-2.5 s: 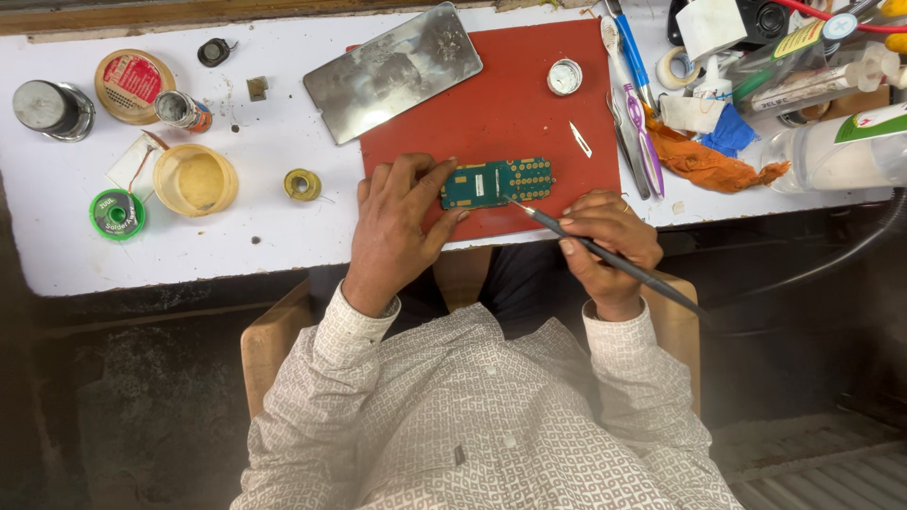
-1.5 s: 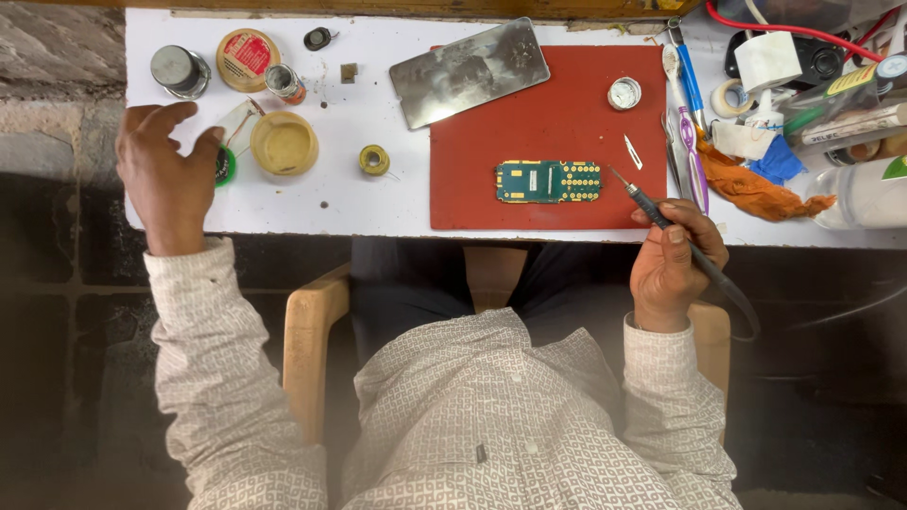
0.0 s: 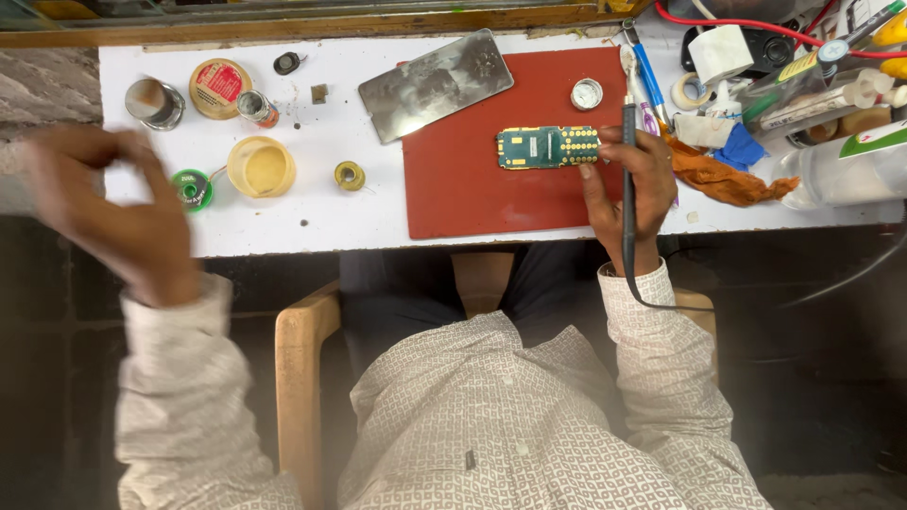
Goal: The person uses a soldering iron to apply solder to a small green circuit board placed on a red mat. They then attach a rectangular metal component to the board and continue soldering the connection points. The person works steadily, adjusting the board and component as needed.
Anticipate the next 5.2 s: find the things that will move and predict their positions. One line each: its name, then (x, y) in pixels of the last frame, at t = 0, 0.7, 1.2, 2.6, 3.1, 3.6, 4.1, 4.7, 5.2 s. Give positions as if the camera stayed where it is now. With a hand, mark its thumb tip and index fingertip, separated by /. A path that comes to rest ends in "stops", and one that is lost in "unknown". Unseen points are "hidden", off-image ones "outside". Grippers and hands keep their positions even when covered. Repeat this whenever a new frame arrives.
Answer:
black soldering iron: (628, 177) (603, 239) (588, 245) (490, 209) (488, 230) (562, 246) (575, 260) (537, 242) (495, 215)
left hand: (163, 153)/(151, 154) (456, 178)/(457, 169) (460, 211)/(479, 192) (445, 215)/(468, 195) (444, 212)/(465, 195) (467, 215)/(474, 184) (467, 181)/(474, 174) (461, 216)/(474, 194) (464, 222)/(469, 197)
right hand: (583, 161)/(605, 149) (579, 239)/(579, 226) (562, 238)/(563, 229) (488, 211)/(473, 197) (483, 229)/(471, 218) (548, 234)/(542, 233) (556, 254)/(554, 249) (526, 233)/(518, 223) (495, 222)/(478, 205)

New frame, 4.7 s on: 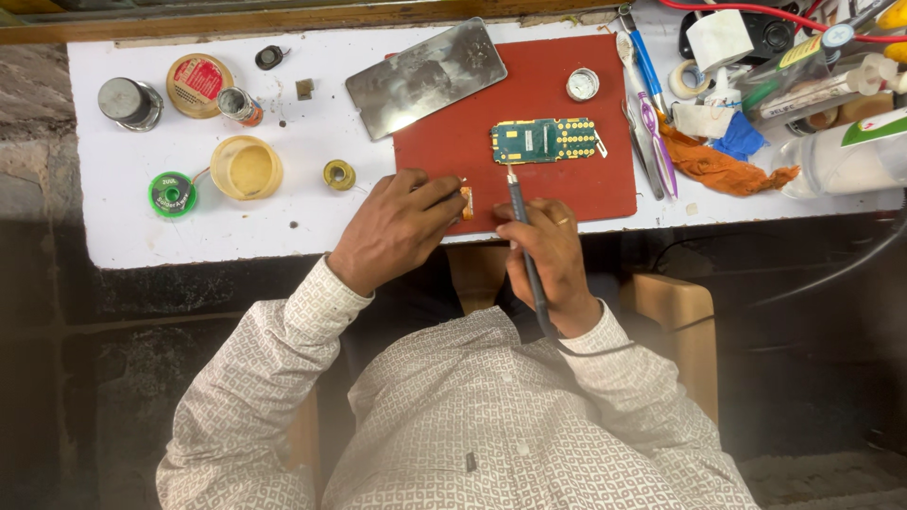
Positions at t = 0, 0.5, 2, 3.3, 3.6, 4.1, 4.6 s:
black soldering iron: (527, 248) (483, 220) (519, 262) (396, 314) stops
small rectangular display module with ribbon connector: (456, 203) (450, 196) (418, 202) stops
left hand: (447, 221)/(460, 198) (450, 227)/(454, 200) (490, 287)/(472, 259) (415, 325)/(413, 315) (413, 326)/(411, 316) (414, 329)/(411, 318) (415, 324)/(418, 319)
right hand: (515, 239)/(506, 229) (483, 227)/(464, 210) (486, 274)/(495, 244) (198, 202)/(202, 154) (198, 203)/(208, 156) (198, 200)/(221, 181) (314, 180)/(267, 158)

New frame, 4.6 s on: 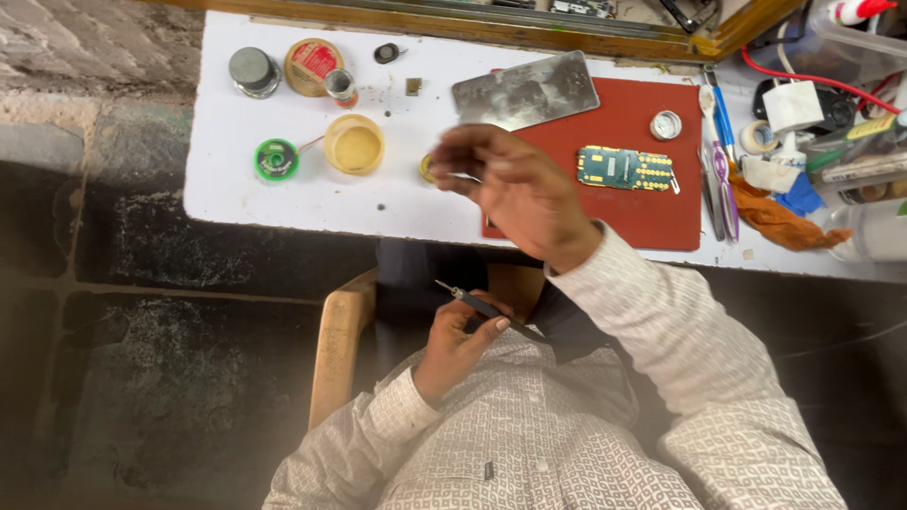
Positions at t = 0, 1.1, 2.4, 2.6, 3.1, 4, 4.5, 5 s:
black soldering iron: (489, 310) (551, 230) (529, 282) (527, 283) (518, 290) (493, 325) (490, 315) (543, 253)
small rectangular display module with ribbon connector: (492, 225) (524, 203) (527, 217) (528, 217) (533, 185) stops
left hand: (507, 321)/(506, 317) (570, 243)/(555, 229) (551, 291)/(543, 283) (547, 291)/(540, 284) (540, 297)/(531, 292) (514, 327)/(504, 319) (514, 317)/(506, 311) (556, 270)/(545, 264)
right hand: (500, 167)/(453, 141) (588, 237)/(576, 200) (545, 233)/(556, 183) (543, 233)/(554, 186) (549, 173)/(551, 121) (361, 186)/(368, 137) (412, 195)/(399, 139) (611, 230)/(600, 184)

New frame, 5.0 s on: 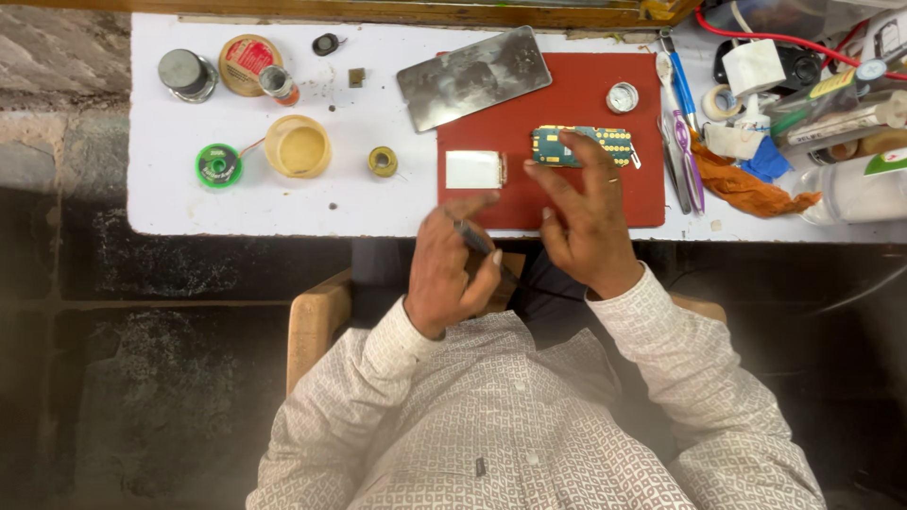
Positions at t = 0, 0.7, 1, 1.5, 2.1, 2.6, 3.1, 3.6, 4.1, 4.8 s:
black soldering iron: (478, 241) (497, 210) (493, 210) (488, 207) (485, 210) (492, 205) (546, 222) (721, 234) (656, 121) (635, 148)
green circuit board: (581, 146) (581, 146) (581, 146) (581, 146) (581, 146) (581, 146) (581, 146) (581, 146) (591, 140) (574, 182)
small rectangular display module with ribbon connector: (475, 170) (476, 161) (475, 161) (474, 161) (470, 161) (479, 161) (497, 162) stops
left hand: (492, 258)/(481, 252) (506, 227)/(490, 223) (504, 225)/(493, 215) (500, 224)/(484, 224) (497, 225)/(481, 225) (506, 224)/(489, 228) (562, 240)/(549, 234) (692, 353)/(653, 337) outside (515, 184)/(516, 129)
right hand: (549, 210)/(530, 162) (541, 188)/(516, 149) (541, 191)/(514, 158) (537, 208)/(514, 180) (534, 190)/(508, 152) (545, 198)/(534, 182) (537, 369)/(528, 332) (758, 329)/(742, 273) (617, 165)/(642, 130) (595, 199)/(626, 168)

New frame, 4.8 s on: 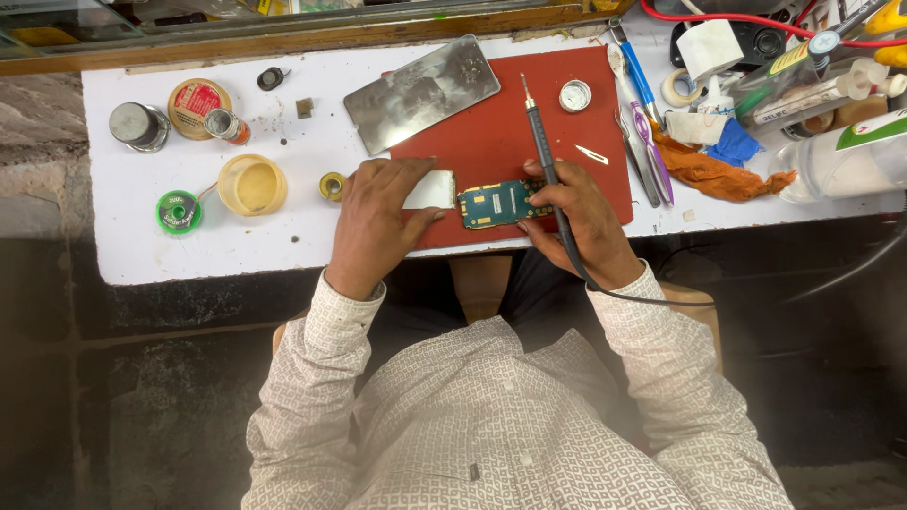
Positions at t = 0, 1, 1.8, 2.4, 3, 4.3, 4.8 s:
black soldering iron: (548, 173) (606, 205) (565, 206) (556, 186) (558, 196) (610, 163) (607, 170)
green circuit board: (510, 201) (519, 199) (520, 197) (528, 209) (528, 206) (542, 145) (525, 142)
small rectangular display module with ribbon connector: (429, 190) (450, 204) (442, 233) (474, 216) (478, 213) (502, 214) (490, 209)
left hand: (440, 215)/(431, 164) (467, 196)/(460, 185) (452, 221)/(453, 205) (494, 209)/(487, 189) (494, 235)/(485, 189) (508, 174)/(521, 177) (488, 170)/(505, 159)
right hand: (520, 223)/(537, 196) (547, 224)/(581, 219) (495, 241)/(540, 220) (532, 230)/(546, 205) (520, 232)/(545, 226) (537, 183)/(589, 170) (586, 190)/(590, 171)

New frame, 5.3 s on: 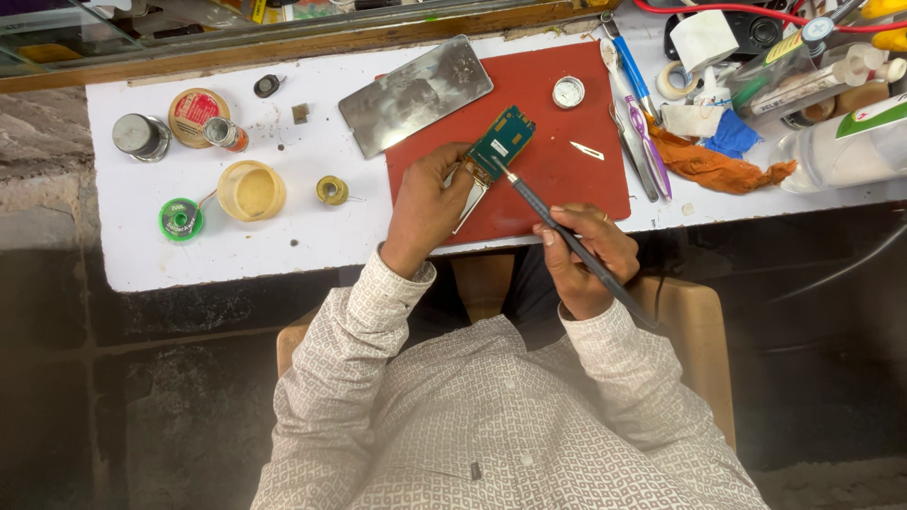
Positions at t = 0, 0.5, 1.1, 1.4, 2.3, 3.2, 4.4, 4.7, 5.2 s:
green circuit board: (502, 142) (504, 143) (504, 143) (504, 143) (505, 143) (504, 142) (501, 141) (503, 142) (531, 152)
small rectangular display module with ribbon connector: (468, 203) (470, 205) (468, 205) (469, 205) (470, 206) (467, 204) (466, 204) (467, 204) (491, 214)
left hand: (463, 166)/(478, 150) (468, 165)/(481, 151) (467, 167)/(482, 154) (468, 166)/(483, 154) (468, 168)/(484, 156) (466, 168)/(482, 157) (463, 168)/(481, 158) (468, 167)/(482, 157) (501, 173)/(510, 173)

